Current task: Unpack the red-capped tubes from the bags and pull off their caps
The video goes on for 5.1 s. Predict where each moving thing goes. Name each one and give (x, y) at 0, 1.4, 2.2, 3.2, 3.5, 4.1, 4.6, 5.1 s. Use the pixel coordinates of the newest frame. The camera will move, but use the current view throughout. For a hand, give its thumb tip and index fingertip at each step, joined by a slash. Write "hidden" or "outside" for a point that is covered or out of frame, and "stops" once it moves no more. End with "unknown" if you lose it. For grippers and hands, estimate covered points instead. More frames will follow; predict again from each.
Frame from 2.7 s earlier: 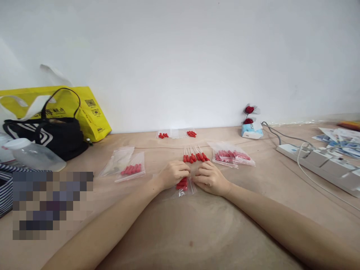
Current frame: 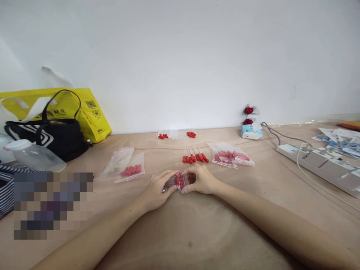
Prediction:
bunch of red-capped tubes: (180, 179) (194, 168) (180, 155) stops
bunch of red-capped tubes: hidden (179, 180) (178, 180) (178, 179) (179, 181) (183, 181) (191, 184) (198, 182)
right hand: (181, 193)/(182, 180) (202, 166)/(203, 161) (177, 159)/(177, 158) (185, 187)/(183, 178) (182, 193)/(179, 179) (185, 192)/(181, 182) (198, 190)/(189, 182) (200, 189)/(194, 181)

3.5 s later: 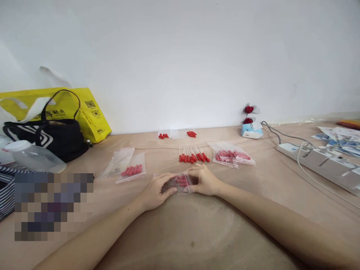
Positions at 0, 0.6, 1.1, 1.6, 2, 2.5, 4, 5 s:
bunch of red-capped tubes: (181, 181) (185, 181) (193, 184) (200, 181) (207, 179) (212, 154) (175, 156) (176, 156)
left hand: (176, 188)/(180, 176) (176, 189)/(180, 177) (176, 189)/(180, 177) (176, 189)/(180, 178) (176, 189)/(179, 178) (180, 174)/(180, 168) (179, 148)/(178, 150) (174, 158)/(170, 161)
right hand: (184, 193)/(181, 179) (186, 192)/(182, 182) (199, 190)/(190, 182) (202, 189)/(195, 180) (209, 185)/(204, 181) (210, 157)/(210, 153) (200, 184)/(197, 185) (197, 185)/(197, 187)

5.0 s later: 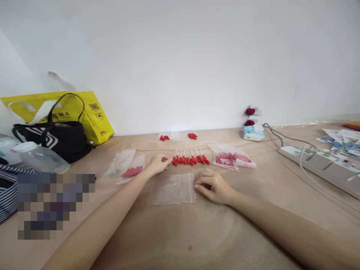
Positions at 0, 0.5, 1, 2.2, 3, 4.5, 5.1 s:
clear zip bag: (173, 189) (173, 192) (117, 166) stops
clear zip bag: (132, 170) (132, 170) (132, 170) (168, 175) (167, 176) (175, 185) (173, 191)
left hand: (174, 160)/(170, 163) (170, 181)/(166, 181) (110, 163)/(106, 162) (183, 181)/(182, 186) (181, 182)/(182, 187) (187, 178)/(192, 178) (183, 177)/(186, 180)
right hand: (197, 187)/(196, 190) (197, 188)/(196, 190) (196, 188)/(195, 190) (193, 182)/(187, 175) (189, 178)/(186, 177) (190, 180)/(187, 182) (187, 182)/(188, 183)

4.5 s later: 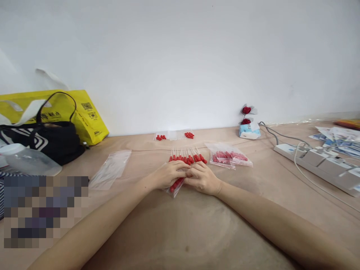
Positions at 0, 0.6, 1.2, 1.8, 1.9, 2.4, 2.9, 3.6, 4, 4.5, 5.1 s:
clear zip bag: (172, 185) (170, 192) (170, 193) (169, 194) (170, 194) (172, 192) (174, 190) (173, 188) stops
bunch of red-capped tubes: hidden hidden hidden hidden hidden hidden hidden hidden (177, 183) (179, 182) (198, 164)
left hand: (184, 178)/(189, 178) (180, 177)/(183, 180) (180, 178)/(181, 181) (184, 180)/(183, 183) (184, 181)/(184, 183) (178, 179)/(185, 176) (171, 193)/(176, 178) stops
right hand: (187, 180)/(184, 183) (184, 182)/(185, 183) (184, 182)/(187, 183) (185, 183)/(189, 186) (185, 183)/(190, 187) (187, 182)/(190, 185) (189, 185)/(184, 182) (181, 190)/(178, 174) (178, 194)/(177, 179) (178, 189)/(176, 183) (202, 165)/(200, 160)

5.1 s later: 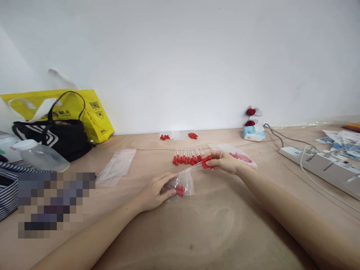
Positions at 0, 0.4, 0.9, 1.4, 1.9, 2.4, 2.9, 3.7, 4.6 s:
clear zip bag: (178, 185) (178, 184) (178, 185) (178, 185) (177, 186) (177, 187) (177, 187) (177, 187) (170, 188)
bunch of red-capped tubes: (202, 164) (209, 143) (189, 156) (192, 158) stops
bunch of red-capped tubes: (179, 191) (179, 190) (179, 190) (179, 190) (180, 191) (181, 188) (183, 183) (204, 152) (170, 157)
left hand: (175, 190)/(178, 176) (175, 190)/(178, 176) (175, 191)/(178, 177) (175, 190)/(178, 176) (176, 190)/(179, 177) (175, 187)/(178, 176) (176, 189)/(179, 176) (176, 187)/(177, 180) (172, 148)/(173, 150)
right hand: (206, 165)/(204, 160) (211, 145)/(209, 142) (190, 158)/(186, 155) (193, 163)/(191, 159) (185, 195)/(182, 190) (182, 200)/(180, 191) (188, 191)/(185, 183) (207, 156)/(209, 154) (188, 193)/(186, 193)

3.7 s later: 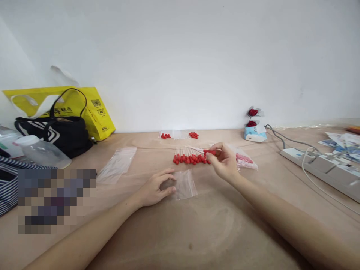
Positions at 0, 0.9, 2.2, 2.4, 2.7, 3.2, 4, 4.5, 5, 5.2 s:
clear zip bag: (177, 186) (170, 187) (170, 187) (170, 187) (170, 187) (170, 187) (173, 186) (170, 187) (120, 162) (122, 165)
bunch of red-capped tubes: (205, 151) (171, 156) stops
left hand: (176, 186)/(177, 179) (173, 148)/(173, 150) (174, 153)/(172, 155) (172, 153)/(169, 154) (175, 156)/(170, 155) (171, 156)/(172, 157) (175, 175)/(177, 172) (173, 186)/(167, 181) (115, 168)/(106, 162) (115, 172)/(118, 160)
right hand: (208, 156)/(210, 154) (188, 193)/(186, 193) (188, 192)/(186, 190) (188, 192)/(186, 190) (188, 192)/(186, 191) (188, 193)/(186, 191) (187, 198)/(182, 187) (187, 200)/(181, 190) (214, 170)/(211, 170) (219, 161)/(217, 162)

